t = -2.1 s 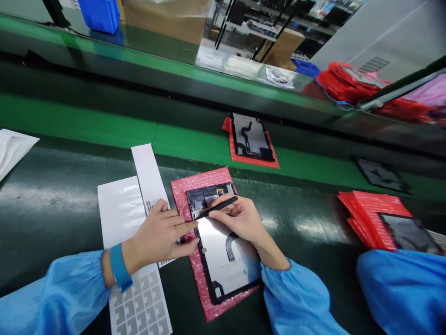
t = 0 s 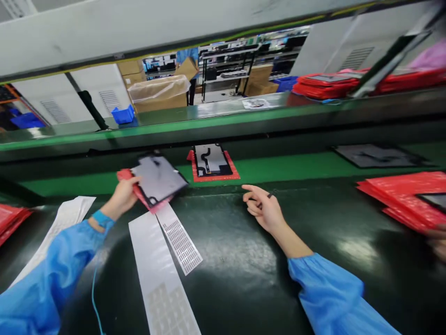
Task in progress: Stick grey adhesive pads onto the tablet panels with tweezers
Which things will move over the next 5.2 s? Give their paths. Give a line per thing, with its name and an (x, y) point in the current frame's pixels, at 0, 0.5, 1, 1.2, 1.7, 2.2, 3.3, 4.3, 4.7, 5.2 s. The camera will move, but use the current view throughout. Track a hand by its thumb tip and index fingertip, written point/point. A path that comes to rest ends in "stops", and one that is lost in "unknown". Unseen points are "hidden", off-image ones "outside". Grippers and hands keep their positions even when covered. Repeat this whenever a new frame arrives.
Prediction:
black tweezers: (270, 195) (262, 195) (262, 199) (271, 202) (264, 214) (256, 227) (182, 273) (182, 270) (206, 247) (229, 219)
tablet panel on red bubble bag: (157, 180) (98, 174) stops
tablet panel on red bubble bag: (211, 160) (211, 160) (205, 160) (203, 162) (223, 275) (238, 255) stops
wide sheet of grey adhesive pads: (160, 279) (160, 279) (160, 279) (160, 279) (160, 279) (160, 279) (161, 287) (161, 286) (158, 289) (158, 276)
small grey adhesive pad: hidden hidden hidden hidden hidden hidden hidden (160, 289) (189, 274) (211, 234)
left hand: (151, 172)/(151, 174) (158, 163)/(153, 167) (204, 160)/(200, 165) (198, 160)/(193, 161) (208, 199)/(208, 200) (170, 244)/(166, 221) (167, 293)/(165, 287) (170, 295)/(164, 279) (169, 293)/(164, 278) (208, 251)/(212, 245)
right hand: (249, 188)/(242, 187) (242, 189)/(234, 193) (242, 191)/(234, 195) (249, 190)/(246, 190) (243, 238)/(262, 253) (237, 213)/(240, 230) (175, 278)/(177, 274) (173, 275)/(178, 271) (197, 244)/(206, 243) (220, 220)/(234, 213)

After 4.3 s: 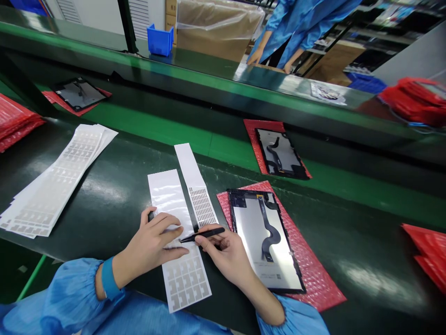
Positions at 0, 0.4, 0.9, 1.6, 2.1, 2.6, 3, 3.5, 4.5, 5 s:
black tweezers: (204, 234) (242, 226) (268, 208) (267, 208) (267, 207) (266, 206) (275, 203) (225, 189) (212, 182) (266, 205)
small grey adhesive pad: (179, 242) (215, 241) (239, 213) (239, 212) (239, 211) hidden hidden hidden hidden hidden
left hand: (187, 249)/(183, 234) (188, 249)/(185, 235) (234, 227)/(238, 223) (233, 229)/(240, 222) (233, 226)/(237, 216) (240, 240)/(241, 211) (241, 245)/(240, 212) (198, 196)/(194, 186) (197, 195)/(194, 192) (216, 218)/(218, 215)
right hand: (196, 236)/(197, 232) (237, 221)/(237, 221) (260, 205)/(273, 203) (261, 206)/(274, 205) (259, 206)/(274, 205) (259, 205)/(272, 204) (270, 200)/(282, 201) (220, 192)/(221, 188) (205, 185)/(208, 182) (262, 205)/(261, 203)

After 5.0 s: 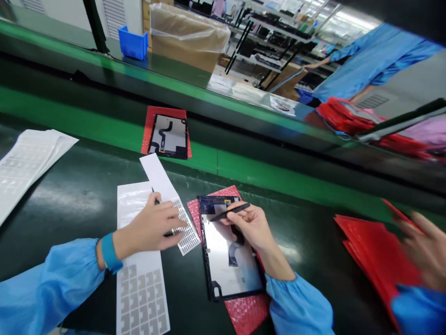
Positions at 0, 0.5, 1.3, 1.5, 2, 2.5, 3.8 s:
black tweezers: (230, 211) (229, 217) (227, 216) (227, 216) (227, 216) (239, 210) (237, 180)
tablet panel on red bubble bag: (169, 136) (169, 136) (169, 136) (169, 136) (169, 136) (169, 136) (102, 114)
left hand: (184, 229)/(186, 224) (199, 235)/(197, 234) (201, 240)/(200, 238) (201, 241)/(202, 236) (202, 244)/(206, 226) (202, 242)/(204, 226) (101, 125)/(72, 125)
right hand: (226, 211)/(227, 209) (222, 218)/(223, 216) (221, 218)/(221, 215) (220, 218)/(221, 215) (220, 218)/(221, 217) (244, 206)/(240, 208) (224, 175)/(226, 175)

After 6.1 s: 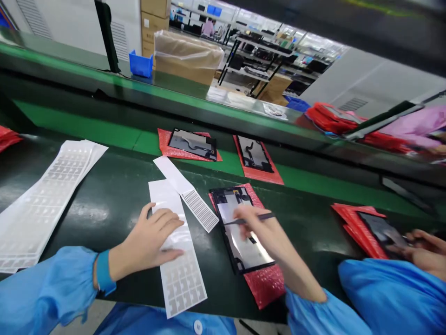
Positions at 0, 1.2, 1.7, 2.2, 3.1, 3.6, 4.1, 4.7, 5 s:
black tweezers: hidden (199, 240) (198, 241) (199, 237) (241, 198) stops
left hand: (183, 246)/(183, 220) (180, 250)/(177, 243) (179, 249)/(176, 241) (181, 256)/(177, 237) (223, 223)/(224, 218) (224, 223)/(225, 219) (223, 222)/(224, 218) (228, 229)/(226, 209) (230, 231)/(225, 209)

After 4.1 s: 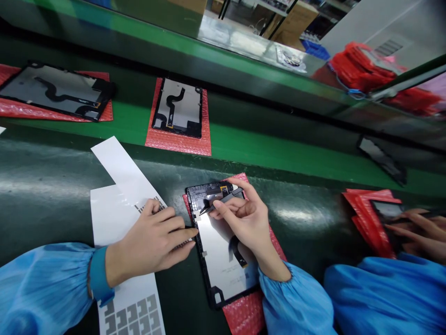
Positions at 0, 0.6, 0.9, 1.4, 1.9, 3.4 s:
black tweezers: (222, 201) (222, 201) (225, 197) (202, 209) (165, 208) (224, 213)
narrow sheet of thin adhesive strips: (132, 183) (132, 183) (132, 183) (136, 213) (139, 222) (155, 224)
left hand: (194, 242)/(197, 233) (199, 253)/(201, 218) (203, 254)/(200, 218) (146, 213)/(141, 198) (148, 220)/(148, 218) (188, 242)/(196, 237)
right hand: (215, 201)/(226, 181) (214, 202)/(226, 181) (220, 198)/(230, 177) (190, 216)/(195, 206) (155, 214)/(160, 207) (215, 216)/(218, 212)

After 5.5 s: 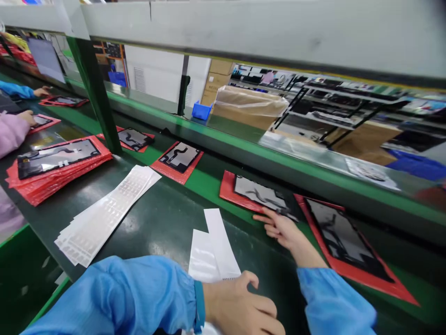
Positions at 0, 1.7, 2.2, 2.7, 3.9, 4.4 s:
tablet panel on red bubble bag: (179, 156) outside outside stops
wide sheet of grey adhesive pads: (202, 265) (202, 265) (202, 265) (203, 328) (200, 326) (204, 326)
left hand: outside outside (239, 290)/(240, 253) outside/(203, 320) outside/(197, 329) outside/(199, 323)

